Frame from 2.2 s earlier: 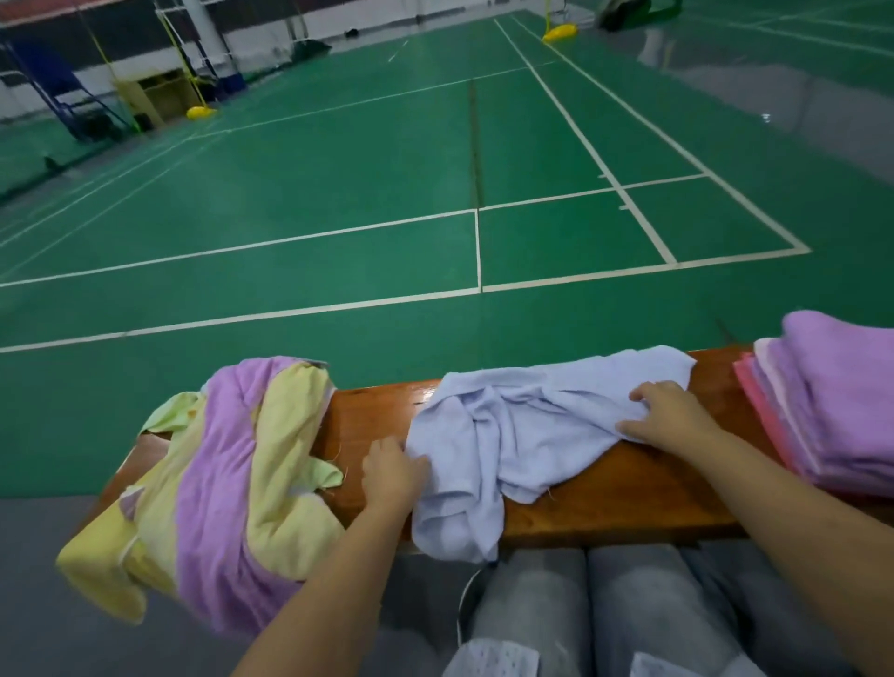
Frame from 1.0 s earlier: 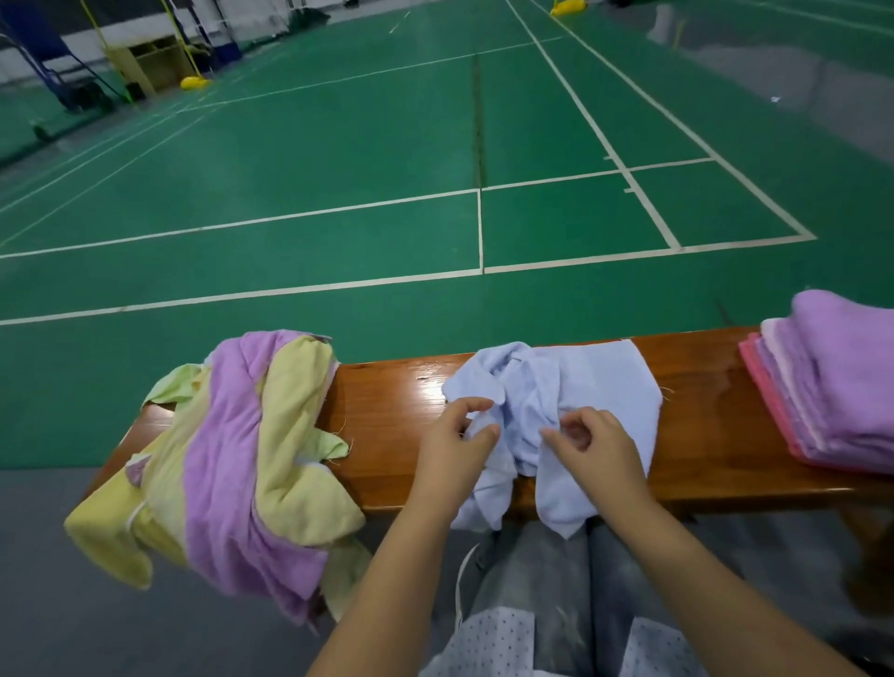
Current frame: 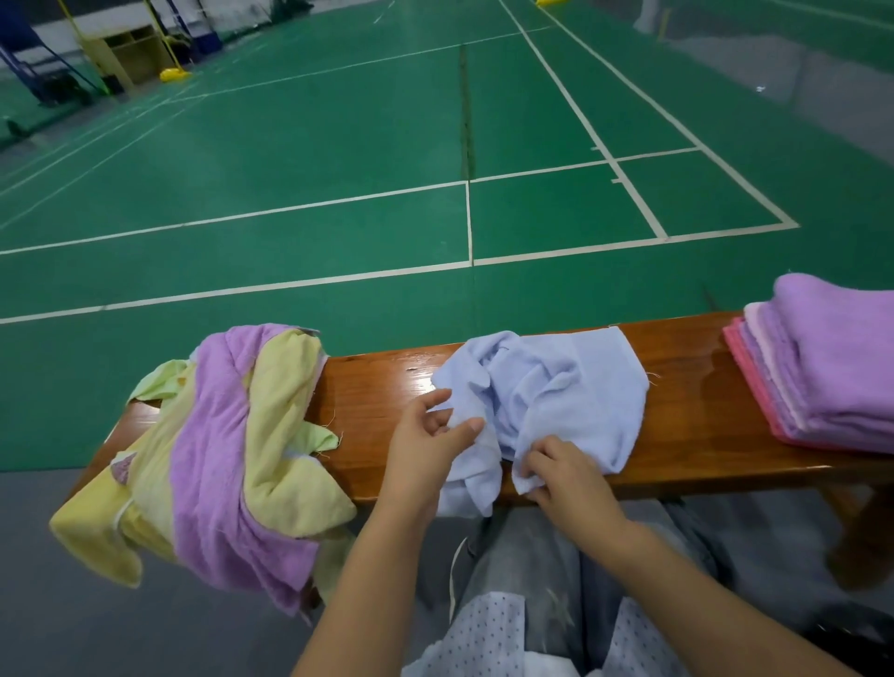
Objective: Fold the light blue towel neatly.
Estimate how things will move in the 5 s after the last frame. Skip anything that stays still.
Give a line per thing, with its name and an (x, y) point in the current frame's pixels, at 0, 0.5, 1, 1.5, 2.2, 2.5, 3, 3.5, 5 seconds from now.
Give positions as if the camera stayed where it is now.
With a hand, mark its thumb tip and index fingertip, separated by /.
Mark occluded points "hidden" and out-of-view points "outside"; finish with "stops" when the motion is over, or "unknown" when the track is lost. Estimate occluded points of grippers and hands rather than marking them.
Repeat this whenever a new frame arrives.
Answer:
light blue towel: (538, 398) (542, 383) (542, 382) (545, 400) (527, 399) (519, 418) (525, 420) (514, 418) (543, 402)
left hand: (479, 416)/(452, 388) (526, 415)/(517, 409) (543, 414)/(545, 406) (517, 411)/(535, 411) (433, 308)/(430, 314) (405, 435)/(409, 429) (458, 392)/(441, 402) (423, 372)/(419, 376) (428, 501)/(443, 462)
right hand: (531, 495)/(522, 482) (541, 412)/(541, 414) (552, 411)/(546, 399) (568, 415)/(567, 426) (601, 399)/(598, 395) (574, 440)/(569, 438) (574, 446)/(569, 443) (582, 444)/(575, 435) (669, 433)/(659, 433)

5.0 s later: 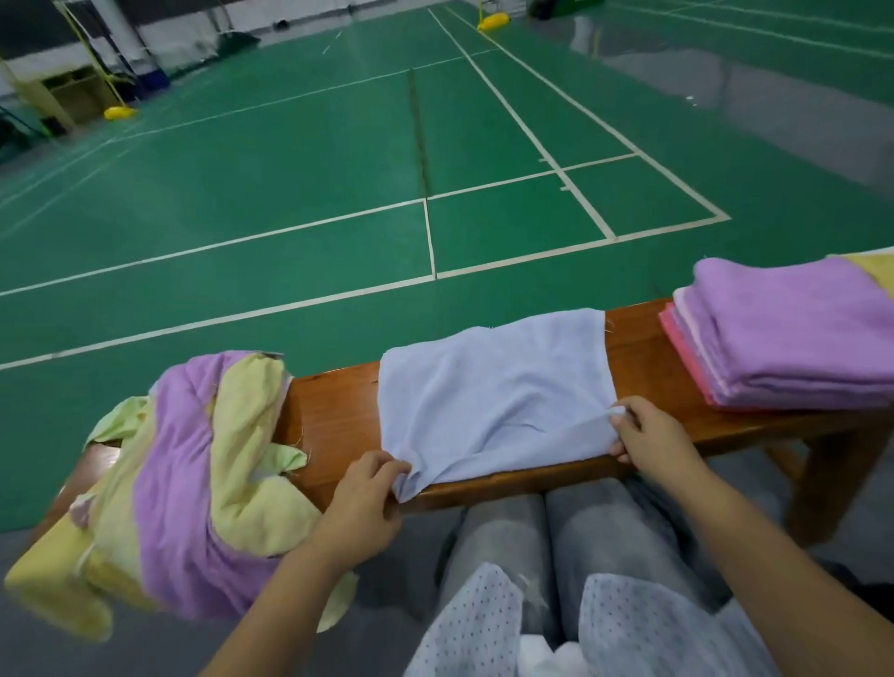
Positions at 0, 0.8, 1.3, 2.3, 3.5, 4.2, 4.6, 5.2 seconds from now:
light blue towel: (499, 396) (490, 298) (493, 214) (464, 221) (503, 374) (436, 427) (438, 428) (465, 416)
left hand: (398, 505)/(410, 466) (354, 286)/(326, 275) (301, 98)/(243, 110) (211, 86)/(235, 97) (477, 310)/(491, 313) (502, 360)/(515, 347) (499, 376)/(517, 377) (550, 450)/(563, 388)
right hand: (614, 412)/(607, 414) (640, 161)/(626, 161) outside outside (517, 291)/(510, 293) (514, 349)/(505, 335) (506, 368)/(500, 346) (549, 387)/(538, 368)

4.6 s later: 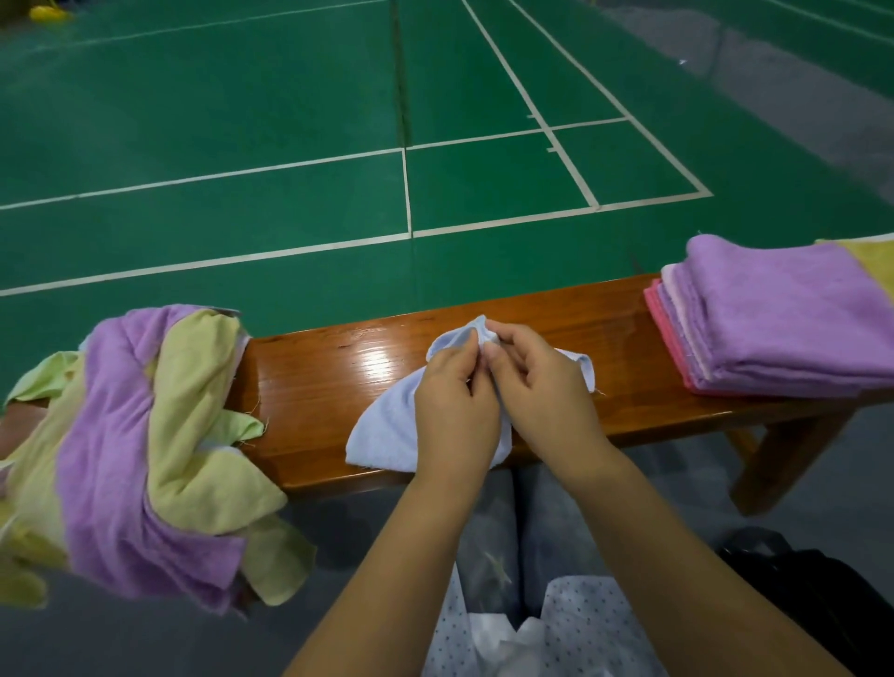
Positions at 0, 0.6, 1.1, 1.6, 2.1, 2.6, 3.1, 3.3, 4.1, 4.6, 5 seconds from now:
light blue towel: (408, 405) (438, 392) (477, 410) (500, 320) (491, 229) (461, 260) (485, 391) (487, 420) (487, 398) (482, 388) (483, 388)
left hand: (478, 351)/(497, 353) (527, 432)/(546, 367) (453, 384)/(461, 329) (404, 188)/(390, 195) outside (329, 89)/(335, 79) (413, 462)/(410, 453) (422, 519)/(415, 507) (425, 338)/(429, 336) (417, 325)/(416, 330) (427, 398)/(404, 404)
right hand: (486, 343)/(480, 318) (530, 365)/(519, 344) (550, 377)/(534, 364) (592, 188)/(583, 166) outside (568, 59)/(559, 38) (563, 435)/(550, 419) (569, 481)/(553, 470) (540, 333)/(533, 326) (524, 315)/(528, 311) (549, 364)/(573, 351)

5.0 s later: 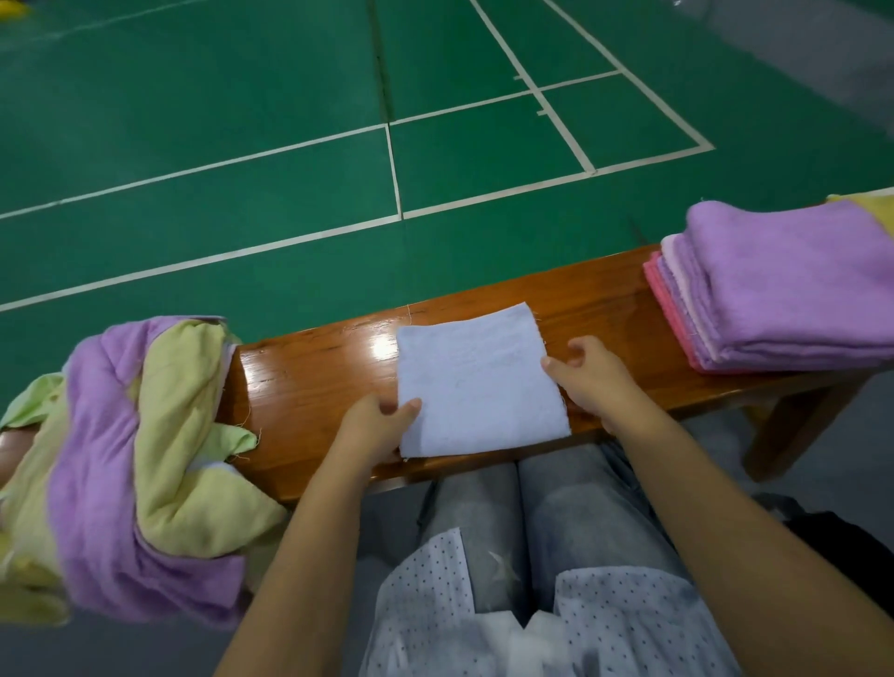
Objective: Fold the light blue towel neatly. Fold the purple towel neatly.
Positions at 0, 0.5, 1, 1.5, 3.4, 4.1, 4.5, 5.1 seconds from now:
light blue towel: (478, 384) (481, 412) (480, 412) (481, 414) outside hidden hidden hidden
purple towel: (95, 468) (95, 468) (95, 468) (95, 468) (95, 468) (95, 468) (115, 447) (150, 472)
left hand: (419, 399)/(398, 405) (425, 451)/(411, 453) (425, 395)/(409, 409) (430, 402)/(422, 399) outside (410, 383)/(411, 376) (98, 509)/(87, 497) (25, 467)/(32, 492)
right hand: (544, 355)/(569, 337) (558, 434)/(568, 431) (547, 416)/(558, 422) (524, 356)/(541, 401) outside (503, 336)/(510, 317) (311, 447)/(319, 430) (314, 433)/(316, 418)

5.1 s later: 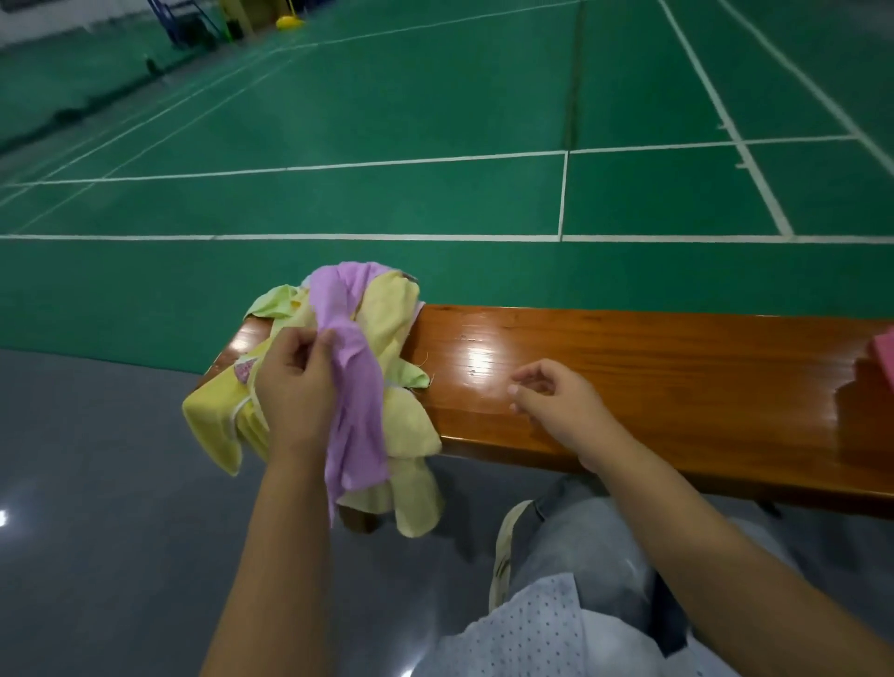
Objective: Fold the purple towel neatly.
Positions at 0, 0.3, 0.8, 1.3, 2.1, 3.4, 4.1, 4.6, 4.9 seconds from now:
purple towel: (352, 377) (445, 355) (723, 331) (733, 312) (682, 376) (713, 368) (717, 368) (727, 368) (727, 369)
left hand: (327, 330)/(331, 348) (440, 220)/(448, 227) (641, 150)/(659, 163) (624, 188)/(625, 205) (558, 379)/(554, 359) (683, 388)/(695, 409) (706, 408)/(721, 403) (719, 407)/(723, 402) (714, 413)/(721, 409)
right hand: (509, 383)/(509, 373) (541, 330)/(559, 284) (784, 263)/(795, 270) (863, 155)/(861, 168) (824, 455)/(804, 429) (687, 409)/(706, 383) (723, 390)/(713, 375) (731, 402)/(741, 392) (730, 405)/(739, 393)

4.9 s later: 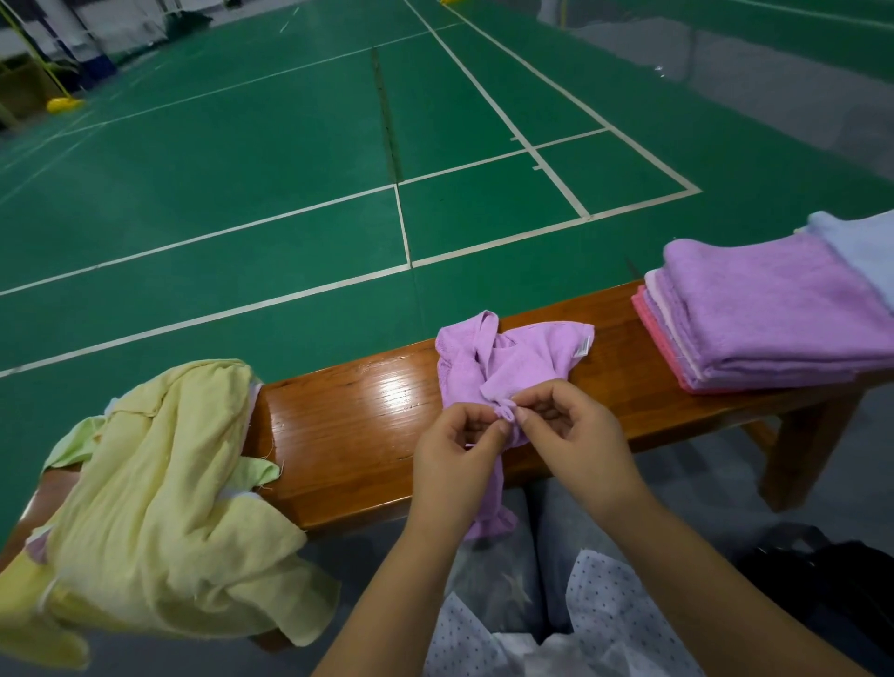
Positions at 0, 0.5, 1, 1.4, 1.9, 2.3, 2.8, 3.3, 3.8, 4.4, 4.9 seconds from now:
purple towel: (496, 384) (502, 391) (502, 400) (501, 397) (501, 403) (494, 391) (448, 244) (455, 257) (455, 303) (437, 285) (441, 288)
left hand: (507, 421)/(508, 417) (515, 431)/(511, 381) (466, 388)/(460, 382) (469, 314)/(464, 320) (464, 358)/(453, 365) (396, 319)/(392, 323) (242, 140)/(224, 145) (256, 218)/(248, 208) (282, 249)/(235, 227) (268, 256)/(257, 251) (246, 245)/(240, 241)
right hand: (515, 410)/(512, 400) (513, 425)/(511, 411) (564, 385)/(562, 384) (571, 380)/(572, 378) (571, 392)/(573, 388) (579, 359)/(576, 357) (598, 73)/(598, 73) (620, 46)/(619, 41) (607, 75)/(603, 69) (613, 74)/(609, 68) (628, 87)/(626, 80)

